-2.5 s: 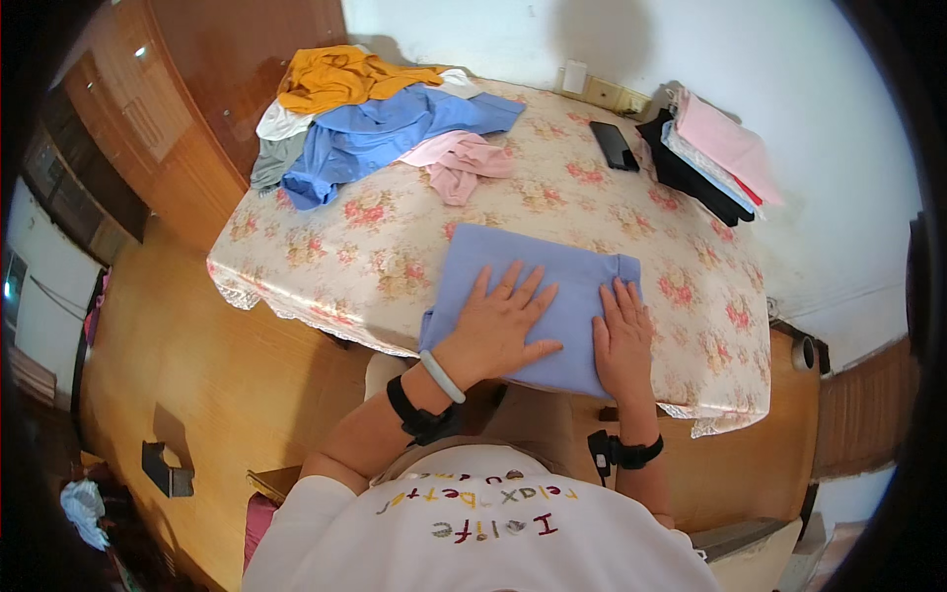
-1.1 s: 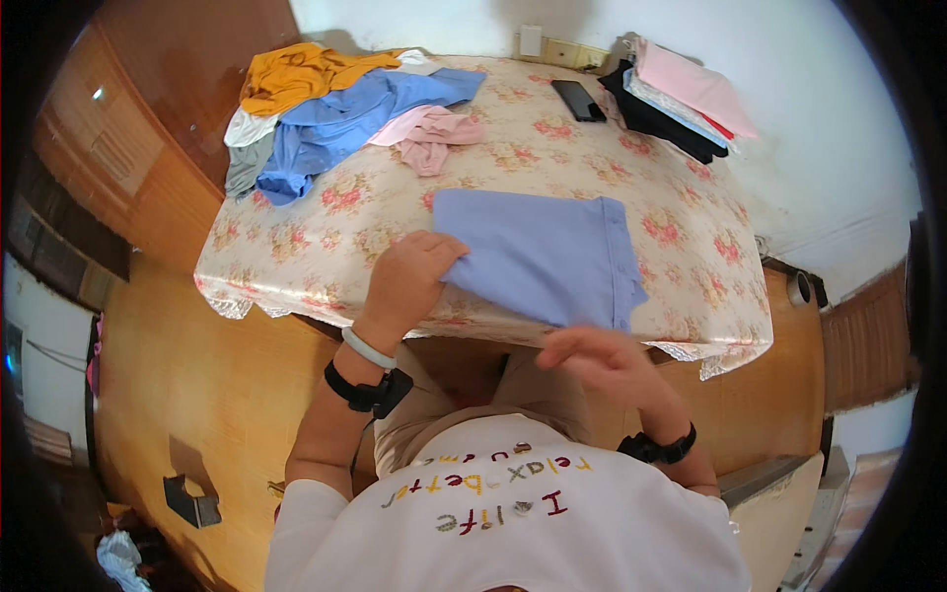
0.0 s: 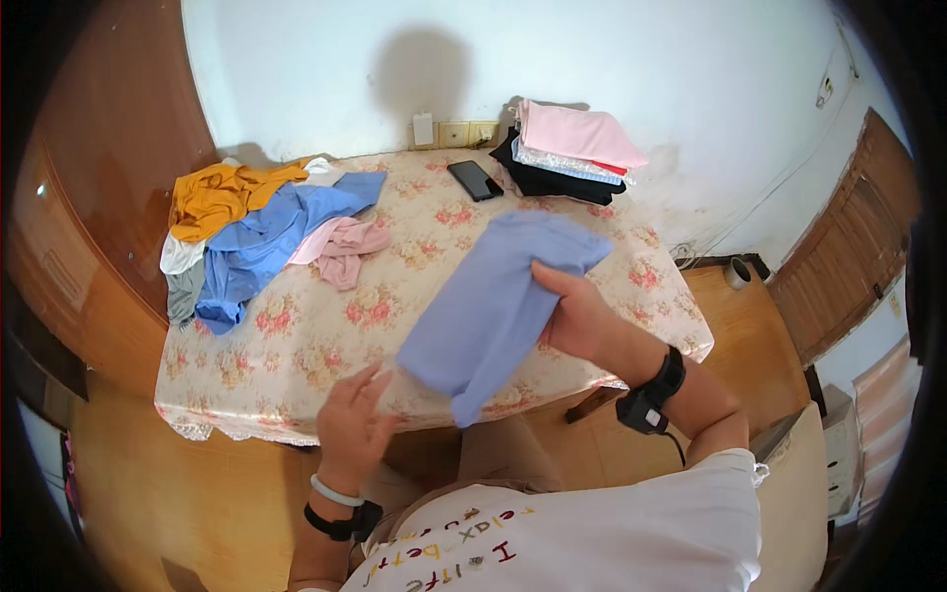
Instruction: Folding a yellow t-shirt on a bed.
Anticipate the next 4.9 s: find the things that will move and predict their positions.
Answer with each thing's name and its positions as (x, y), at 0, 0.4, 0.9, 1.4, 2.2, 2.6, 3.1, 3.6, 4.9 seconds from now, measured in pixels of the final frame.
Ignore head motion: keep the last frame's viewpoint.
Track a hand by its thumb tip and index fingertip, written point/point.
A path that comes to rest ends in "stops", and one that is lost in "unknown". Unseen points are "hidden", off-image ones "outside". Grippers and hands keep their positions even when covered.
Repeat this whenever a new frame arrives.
folded light blue garment: (496, 306) (553, 143) (572, 113) (582, 116) (582, 124) stops
left hand: (411, 422)/(401, 385) (358, 382)/(341, 351) (364, 398)/(341, 363) (358, 393)/(339, 361) (358, 389)/(341, 358) (356, 390)/(340, 358) (359, 385)/(339, 357) (371, 376)/(350, 347) (200, 243)/(200, 241)
right hand: (533, 262)/(506, 262) (594, 114)/(563, 117) (604, 111)/(589, 106) (610, 116)/(597, 113) (595, 149)/(610, 128) (555, 140)/(573, 114) (508, 291)/(497, 269) (514, 379)/(503, 343) (509, 371)/(507, 334)

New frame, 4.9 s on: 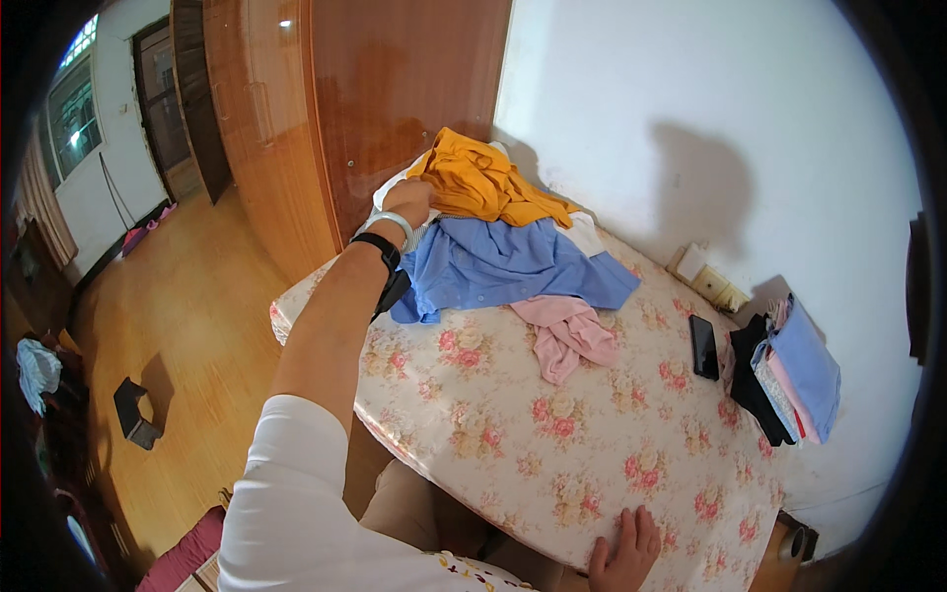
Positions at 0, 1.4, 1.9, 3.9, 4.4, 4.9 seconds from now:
yellow t-shirt: (476, 181) (537, 470) (562, 498) outside (636, 544) (585, 521)
left hand: (426, 204)/(427, 202) outside (454, 478)/(473, 486) unknown
right hand: (604, 539)/(630, 511) (540, 532)/(551, 505) (664, 543)/(662, 519) unknown

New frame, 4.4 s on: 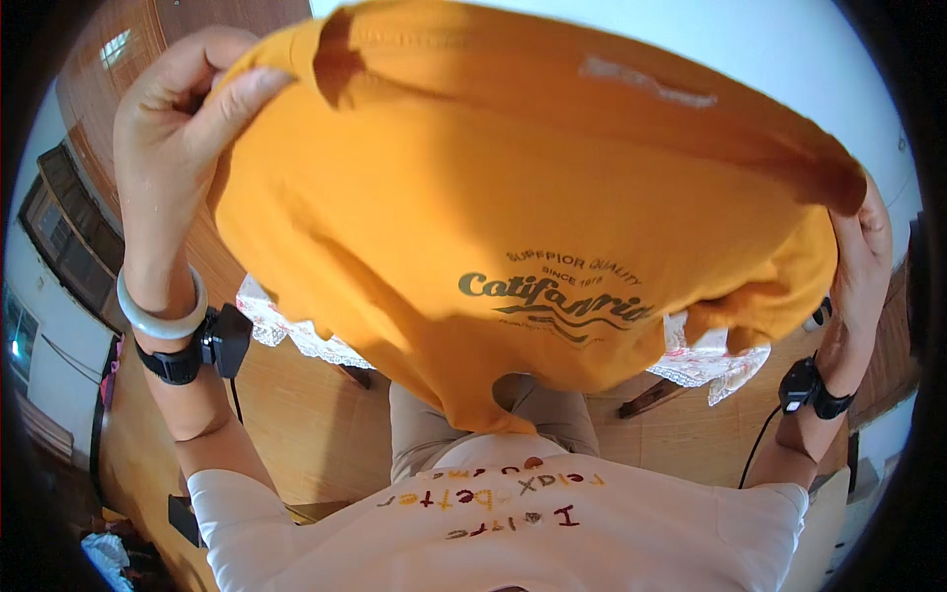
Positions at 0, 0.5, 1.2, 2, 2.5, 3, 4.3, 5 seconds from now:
yellow t-shirt: (525, 244) (518, 295) (516, 320) (514, 331) (517, 330) (520, 330) (525, 326) (526, 323)
left hand: (266, 73)/(267, 62) (392, 152)/(388, 158) (447, 230)/(440, 234) (500, 297)/(502, 301) (499, 296)/(501, 299) (502, 341)/(490, 316) (517, 353)/(518, 347) (520, 347)/(522, 344)
right hand: (835, 193)/(823, 149) (688, 170)/(674, 175) (581, 222)/(571, 231) (525, 304)/(520, 292) (553, 297)/(537, 285) (554, 335)/(560, 326) (542, 348)/(545, 338) (542, 349)/(541, 337)

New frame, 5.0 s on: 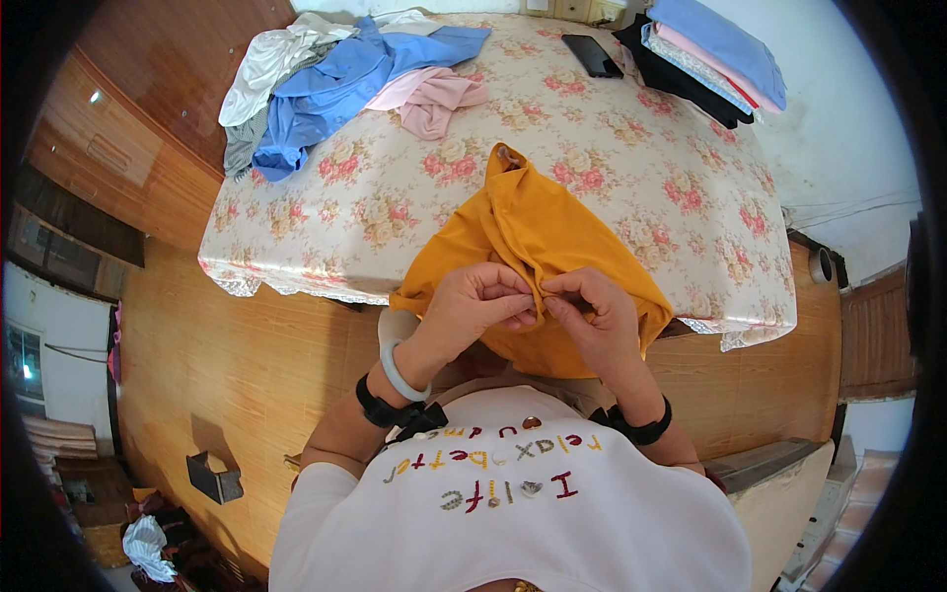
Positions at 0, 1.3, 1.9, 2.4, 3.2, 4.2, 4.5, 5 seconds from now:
yellow t-shirt: (533, 269) (561, 262) (552, 290) (535, 279) (531, 292) (548, 286) (560, 276) (539, 297)
left hand: (525, 300)/(528, 294) (535, 284)/(552, 255) (511, 236)/(516, 219) (485, 214)/(493, 212) (474, 244)/(485, 237) (470, 258)/(471, 237) (448, 228)/(447, 212) (461, 286)/(455, 270)
right hand: (551, 304)/(550, 289) (561, 303)/(565, 283) (637, 259)/(643, 242) (540, 328)/(544, 339) (592, 285)/(594, 265) (651, 234)/(659, 230) (699, 222)/(706, 221) (649, 244)/(656, 241)

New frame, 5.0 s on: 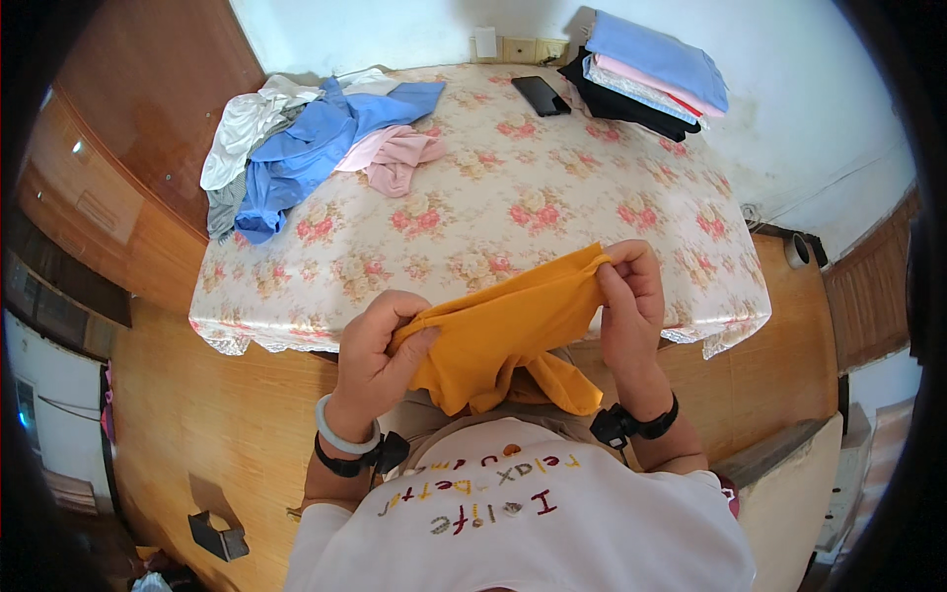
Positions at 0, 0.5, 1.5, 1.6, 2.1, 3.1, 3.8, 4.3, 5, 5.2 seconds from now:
yellow t-shirt: (503, 329) (517, 332) (510, 349) (511, 350) (509, 360) (500, 361) (467, 366) (462, 355) (453, 349) (451, 349)
left hand: (432, 327)/(426, 313) (438, 334)/(432, 325) (428, 340)/(420, 328) (429, 344)/(421, 332) (428, 346)/(421, 333) (475, 342)/(470, 327) (430, 344)/(431, 332) (425, 318)/(426, 308) (418, 304)/(416, 304) (415, 306)/(414, 305)
right hand: (600, 266)/(606, 262) (615, 270)/(618, 275) (589, 323)/(612, 314) (593, 319)/(619, 317) (598, 338)/(632, 336) (545, 331)/(557, 293) (507, 387)/(504, 325) (495, 394)/(499, 319) (507, 379)/(511, 368) (509, 380)/(514, 372)

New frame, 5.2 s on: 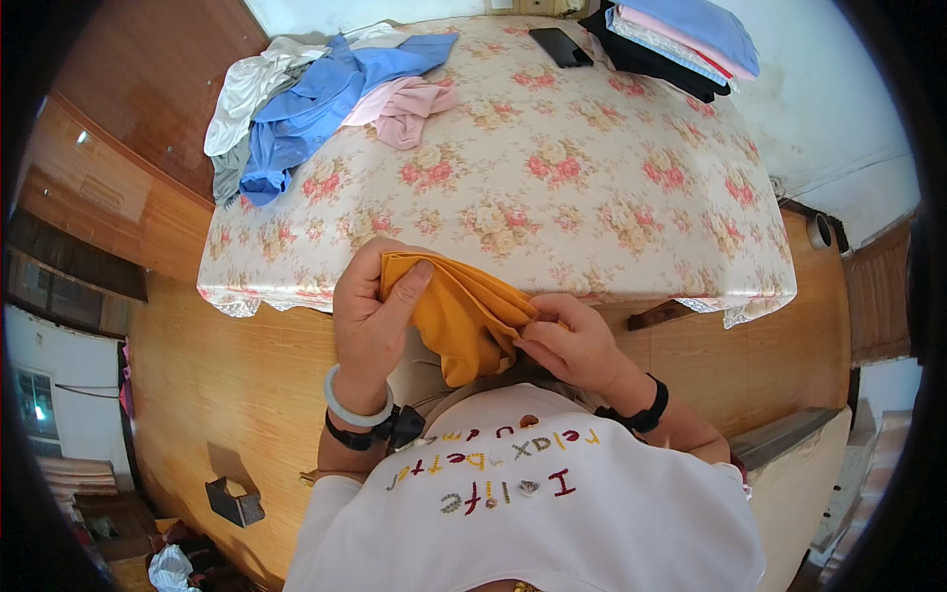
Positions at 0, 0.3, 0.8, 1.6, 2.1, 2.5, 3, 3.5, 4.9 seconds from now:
yellow t-shirt: (462, 311) (468, 316) (470, 326) (480, 306) (495, 335) (478, 326) (399, 299) (452, 287) (493, 240)
left hand: (422, 265)/(420, 264) (406, 274)/(404, 260) (394, 299)/(391, 282) (400, 268)/(395, 248) (498, 335)/(493, 299) (474, 308)/(465, 296) (223, 236)/(236, 218) (203, 244)/(208, 218) (313, 239)/(321, 243)
right hand: (524, 344)/(530, 336) (547, 335)/(558, 326) (550, 315)/(556, 291) (550, 293)/(537, 256) (518, 318)/(496, 278) (528, 307)/(505, 265) (591, 313)/(575, 289) (726, 257)/(716, 241) (625, 321)/(613, 305)

